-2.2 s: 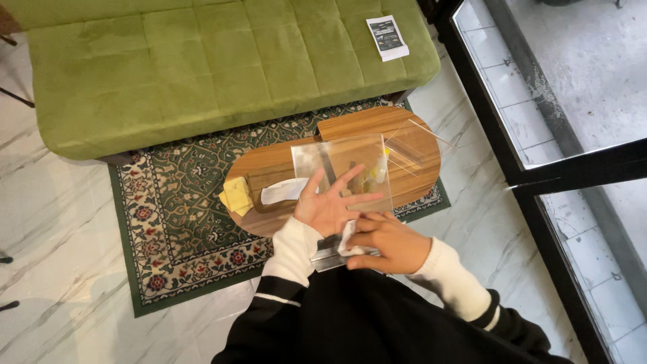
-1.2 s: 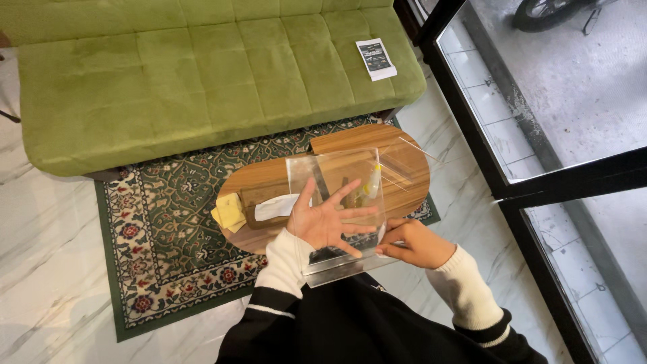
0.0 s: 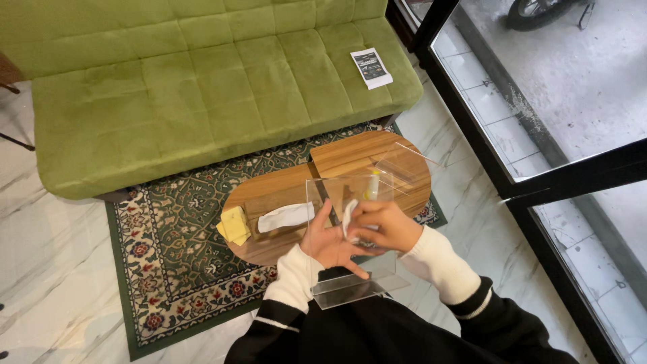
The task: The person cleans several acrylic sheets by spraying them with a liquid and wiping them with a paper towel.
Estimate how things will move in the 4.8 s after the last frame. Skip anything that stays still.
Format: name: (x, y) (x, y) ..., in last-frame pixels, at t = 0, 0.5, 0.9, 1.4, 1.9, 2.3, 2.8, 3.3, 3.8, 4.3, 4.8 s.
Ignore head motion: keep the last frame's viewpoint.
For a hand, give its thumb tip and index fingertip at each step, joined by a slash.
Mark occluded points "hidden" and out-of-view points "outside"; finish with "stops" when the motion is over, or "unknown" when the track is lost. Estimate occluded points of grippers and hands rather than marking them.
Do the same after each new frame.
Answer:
clear acrylic sign holder: (352, 238) (361, 220) (355, 200) (332, 202) (334, 200) (334, 194) (326, 193) (325, 188) (323, 192) (321, 194) (312, 191)
crumpled white paper towel: (350, 215) (387, 181) (408, 174) (338, 200) (356, 168) (323, 217) (312, 214) (361, 189) (353, 199) (377, 183) (334, 227)
left hand: (323, 196)/(373, 209) (303, 190)/(363, 190) (319, 204)/(321, 183) (308, 211)/(315, 206) (320, 207)/(329, 202) (315, 201)/(327, 197) (307, 199)/(316, 198) (310, 200)/(320, 193) (309, 201)/(319, 194) (311, 199)/(320, 195) (301, 198)/(310, 191)
right hand: (353, 232)/(350, 227) (383, 167)/(382, 167) (416, 148)/(411, 147) (348, 210)/(335, 195) (355, 168)/(363, 165) (338, 226)/(327, 218) (323, 224)/(320, 219) (371, 169)/(374, 162) (359, 199)/(359, 184) (392, 167)/(375, 170) (337, 227)/(324, 223)

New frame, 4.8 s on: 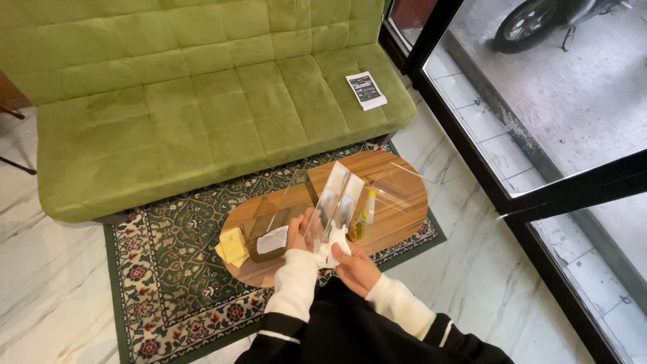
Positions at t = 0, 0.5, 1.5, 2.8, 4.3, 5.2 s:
clear acrylic sign holder: (311, 210) (321, 211) (344, 232) (350, 229) (345, 222) (337, 215)
crumpled white paper towel: (333, 246) (417, 162) (373, 181) (339, 190) (356, 176) (354, 189)
left hand: (301, 217)/(309, 210) (309, 220)/(307, 220) (306, 222)/(324, 232) (313, 214)/(330, 217) (325, 212)/(332, 207) (311, 216)/(322, 205)
right hand: (336, 246)/(323, 241) (425, 161)/(415, 155) (376, 183)/(369, 180) (346, 218)/(332, 188) (365, 198)/(352, 168) (362, 205)/(350, 183)

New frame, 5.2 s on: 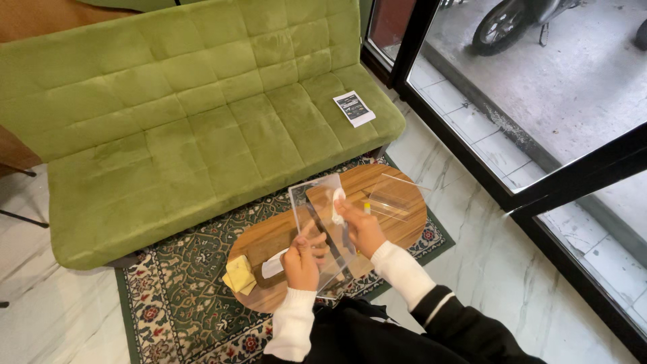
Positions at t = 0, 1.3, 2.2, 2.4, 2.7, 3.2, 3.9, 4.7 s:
clear acrylic sign holder: (326, 233) (307, 215) (316, 202) (318, 201) (331, 200) (339, 214) stops
clear acrylic sign holder: (396, 197) (396, 197) (396, 197) (389, 185) (391, 188) (390, 197) (432, 165) (339, 220)
crumpled white paper towel: (339, 205) (328, 246) (386, 179) (391, 180) (405, 186) (410, 208) (400, 205) (388, 202)
left hand: (299, 237)/(311, 225) (299, 238)/(301, 223) (314, 206)/(312, 200) (320, 195)/(319, 190) (337, 180)/(335, 170) (353, 194)/(343, 185) (392, 210)/(360, 169) (343, 240)/(340, 242)
right hand: (350, 220)/(333, 200) (334, 260)/(332, 255) (391, 175)/(390, 173) (392, 174)/(393, 168) (405, 178)/(397, 174) (410, 199)/(406, 194) (479, 137)/(474, 136) (374, 196)/(374, 183)

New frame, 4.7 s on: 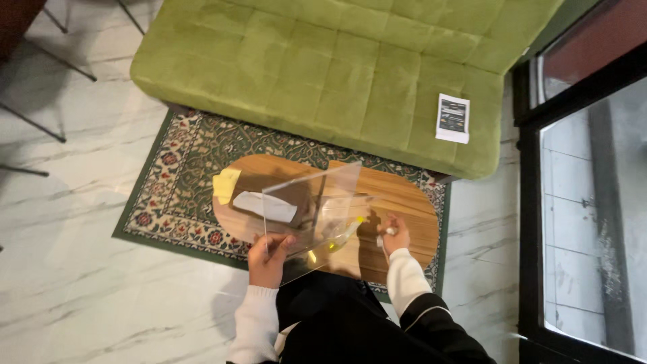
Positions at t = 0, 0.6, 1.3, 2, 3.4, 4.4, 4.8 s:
clear acrylic sign holder: (308, 217) (255, 205) (269, 200) (263, 205) (310, 249) (287, 238) (291, 246)
crumpled white paper towel: (385, 237) hidden hidden hidden (341, 221) (229, 242) (265, 188)
yellow spray bottle: (341, 238) (350, 225) (229, 288) (334, 268) (329, 262) stops
left hand: (291, 239)/(290, 237) (236, 221)/(239, 226) (235, 190)/(249, 206) (228, 197)/(246, 214) (272, 248)/(284, 262) (236, 221)/(261, 241) (240, 227)/(260, 250)
right hand: (377, 220)/(389, 209) (351, 219)/(369, 206) (247, 274)/(256, 260) (341, 244)/(365, 245) (337, 227)/(352, 217) (236, 258)/(232, 249) (264, 202)/(260, 192)

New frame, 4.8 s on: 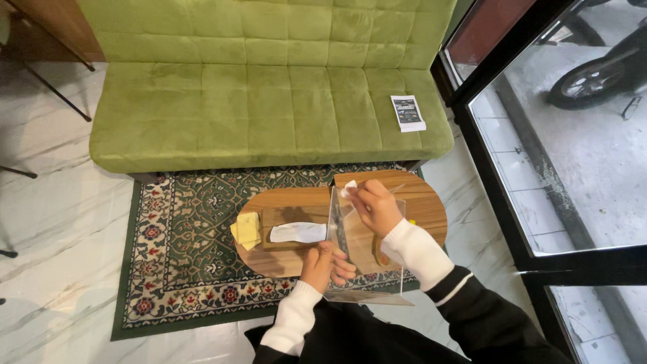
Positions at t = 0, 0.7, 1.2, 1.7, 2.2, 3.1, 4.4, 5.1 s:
clear acrylic sign holder: (366, 243) (363, 242) (347, 234) (360, 239) (354, 238) (363, 239) (350, 218) (375, 249)
crumpled white paper towel: (349, 190) (331, 246) (331, 264) (339, 231) (335, 229) (399, 203) hidden hidden
left hand: (323, 239)/(341, 257) (317, 236)/(337, 250) (306, 235)/(327, 248) (324, 238)/(335, 251) (320, 237)/(332, 252) (325, 235)/(339, 252) (321, 237)/(340, 247) (320, 241)/(359, 251)
right hand: (351, 203)/(347, 195) (339, 255)/(331, 248) (342, 267)/(341, 261) (344, 245)/(341, 236) (343, 249)/(338, 241) (398, 218)/(396, 210) (358, 288)/(347, 281) (358, 243)/(353, 232)

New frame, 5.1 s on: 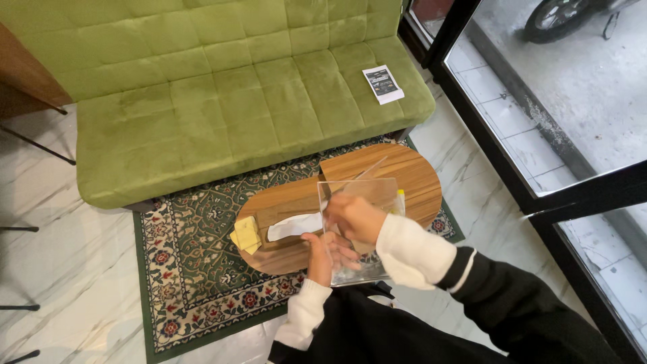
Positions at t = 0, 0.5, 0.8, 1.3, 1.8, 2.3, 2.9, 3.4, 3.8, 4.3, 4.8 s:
clear acrylic sign holder: (359, 231) (333, 217) (327, 209) (308, 210) (314, 207) (339, 216) (363, 211) (363, 214) (377, 204) (372, 236) (369, 248)
crumpled white paper towel: hidden (348, 181) (322, 259) (385, 190) (325, 265) (381, 224) (391, 213) (385, 160) (406, 174) (385, 218) (417, 200)
left hand: (303, 236)/(345, 236) (305, 229)/(321, 241) (293, 228)/(312, 243) (277, 237)/(299, 245) (285, 234)/(308, 245) (303, 222)/(321, 241) (326, 213)/(343, 232) (327, 218)/(342, 234) (346, 214)/(354, 227) (348, 225)/(369, 209) (333, 250)/(349, 218)
right hand: (339, 230)/(331, 220) (346, 195)/(343, 190) (330, 266)/(323, 260) (382, 188)/(380, 181) (334, 269)/(330, 264) (387, 233)/(385, 230) (399, 222)/(397, 216) (389, 173)/(388, 166) (421, 178)/(405, 170) (404, 216)/(403, 212) (406, 200)/(411, 182)

